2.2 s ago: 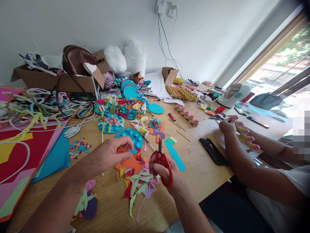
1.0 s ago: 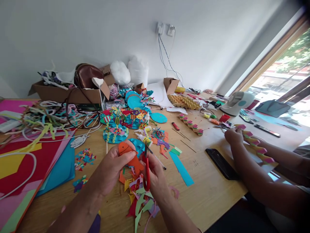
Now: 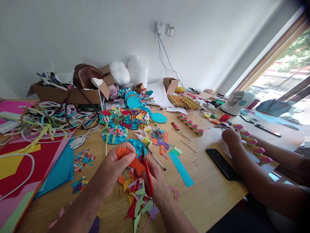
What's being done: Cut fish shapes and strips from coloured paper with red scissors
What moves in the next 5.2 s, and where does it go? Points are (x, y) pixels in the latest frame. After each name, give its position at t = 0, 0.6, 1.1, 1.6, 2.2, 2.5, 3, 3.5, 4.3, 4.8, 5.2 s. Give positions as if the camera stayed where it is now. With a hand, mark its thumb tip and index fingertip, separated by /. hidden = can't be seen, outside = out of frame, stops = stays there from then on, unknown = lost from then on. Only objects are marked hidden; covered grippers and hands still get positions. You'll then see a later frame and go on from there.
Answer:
red scissors: (147, 170) (145, 179) (145, 178) (145, 178) (148, 179) (147, 178) (150, 180) (149, 177) (175, 188) (177, 192) (183, 200)
orange paper fish: (129, 158) (129, 155) (131, 156) (131, 156) (132, 157) (132, 157) (133, 158) (134, 159) (103, 189) (80, 230) (79, 226)
left hand: (135, 153)/(134, 158) (134, 152)/(134, 157) (135, 152)/(136, 158) (136, 153)/(136, 158) (137, 154)/(136, 160) (137, 154)/(137, 159) (138, 156)/(136, 162) (138, 156)/(137, 161) (108, 179)/(109, 178) (89, 208)/(92, 212) (108, 210)/(116, 202)
right hand: (137, 164)/(142, 170) (134, 169)/(134, 179) (136, 168)/(136, 177) (135, 171)/(137, 179) (138, 172)/(138, 181) (137, 172)/(138, 180) (140, 174)/(141, 183) (140, 172)/(143, 181) (175, 185)/(179, 192) (177, 188)/(180, 196) (183, 196)/(186, 205)

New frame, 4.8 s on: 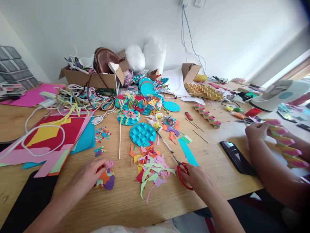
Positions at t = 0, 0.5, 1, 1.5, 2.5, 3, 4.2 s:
red scissors: (182, 171) (187, 178) (188, 175) (188, 174) (191, 174) stops
left hand: (107, 167)/(110, 170) (122, 170)/(128, 167) (135, 185)/(146, 172) (130, 166)/(138, 159) (139, 177)/(149, 170) (132, 166)/(137, 157) (138, 175)/(147, 171)
right hand: (182, 169)/(184, 176) (188, 176)/(189, 184) (190, 177)/(190, 182) (191, 173)/(190, 179) (156, 174)/(151, 166) (152, 182)/(156, 159) (160, 162)/(157, 160)

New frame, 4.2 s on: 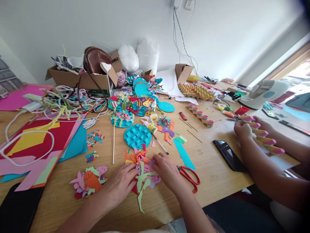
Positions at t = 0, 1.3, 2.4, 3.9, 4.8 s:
pile of coloured paper scraps: (143, 172) (139, 178) stops
lilac paper scrap: (151, 164) (154, 158) (135, 153) (131, 153) (134, 157)
left hand: (132, 180)/(142, 175) (147, 156)/(152, 154) (134, 152)/(133, 153) (129, 153)/(128, 149) (137, 163)/(139, 165)
right hand: (155, 164)/(152, 162) (158, 154)/(158, 158) (156, 168)/(155, 170) (148, 158)/(145, 160) (138, 169)/(136, 167)

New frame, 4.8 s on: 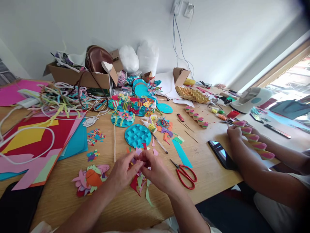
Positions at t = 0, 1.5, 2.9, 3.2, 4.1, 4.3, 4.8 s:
lilac paper scrap: (138, 155) (139, 156) (136, 157) (136, 157) (140, 162) (139, 157) (137, 154)
left hand: (141, 161)/(142, 162) (136, 159)/(135, 165) (136, 156)/(136, 160) (137, 155)/(138, 160) (135, 159)/(135, 164) (135, 157)/(136, 161) (133, 153)/(134, 155)
right hand: (141, 166)/(140, 165) (147, 180)/(147, 185) (137, 161)/(142, 158) (134, 159)/(140, 160) (141, 158)/(143, 152) (143, 155)/(143, 147) (146, 150)/(147, 149)

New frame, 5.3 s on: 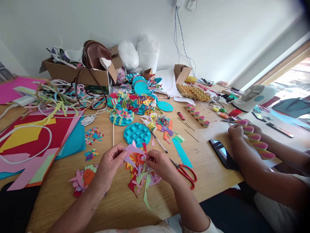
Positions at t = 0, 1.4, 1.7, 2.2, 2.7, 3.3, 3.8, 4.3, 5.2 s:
lilac paper scrap: (133, 151) (131, 149) (131, 151) (128, 149) (125, 147) (137, 152) (130, 153) (133, 154) (135, 156)
orange paper scrap: hidden hidden hidden (131, 186) (136, 181) (131, 156) (142, 160) (138, 159) (135, 155)
left hand: (128, 152)/(128, 156) (128, 154)/(128, 152) (129, 153)/(129, 151) (126, 151)/(124, 149) (122, 148)/(118, 140) (132, 156)/(130, 155) (126, 153)/(123, 150) (132, 157)/(133, 157) (135, 161)/(135, 163)
right hand: (147, 161)/(148, 164) (147, 169)/(153, 173) (135, 165)/(134, 160) (132, 173)/(135, 177) (139, 174)/(140, 178) (130, 160)/(134, 166) (144, 156)/(143, 162) (135, 159)/(137, 163) (143, 151)/(145, 153)

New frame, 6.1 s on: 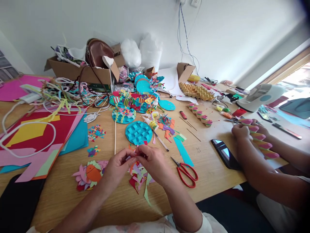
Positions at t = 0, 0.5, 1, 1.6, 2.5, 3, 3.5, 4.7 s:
lilac paper scrap: (132, 155) (128, 146) (129, 147) (133, 151) (136, 156) (139, 157) (141, 154) (127, 152)
orange paper scrap: (129, 151) (125, 150) (124, 152) (130, 154) (137, 161) (133, 161) (136, 161) (124, 160)
left hand: (137, 158)/(138, 158) (123, 148)/(124, 149) (123, 150)/(126, 148) (128, 154)/(132, 154) (139, 161)/(140, 163) (134, 158)/(131, 161) (140, 159)/(140, 154) (130, 156)/(132, 155)
right hand: (136, 156)/(134, 157) (139, 157)/(135, 157) (141, 160)/(137, 159) (151, 152)/(153, 157) (143, 154)/(145, 158) (156, 168)/(151, 165) (143, 160)/(142, 163) (150, 149)/(149, 150)

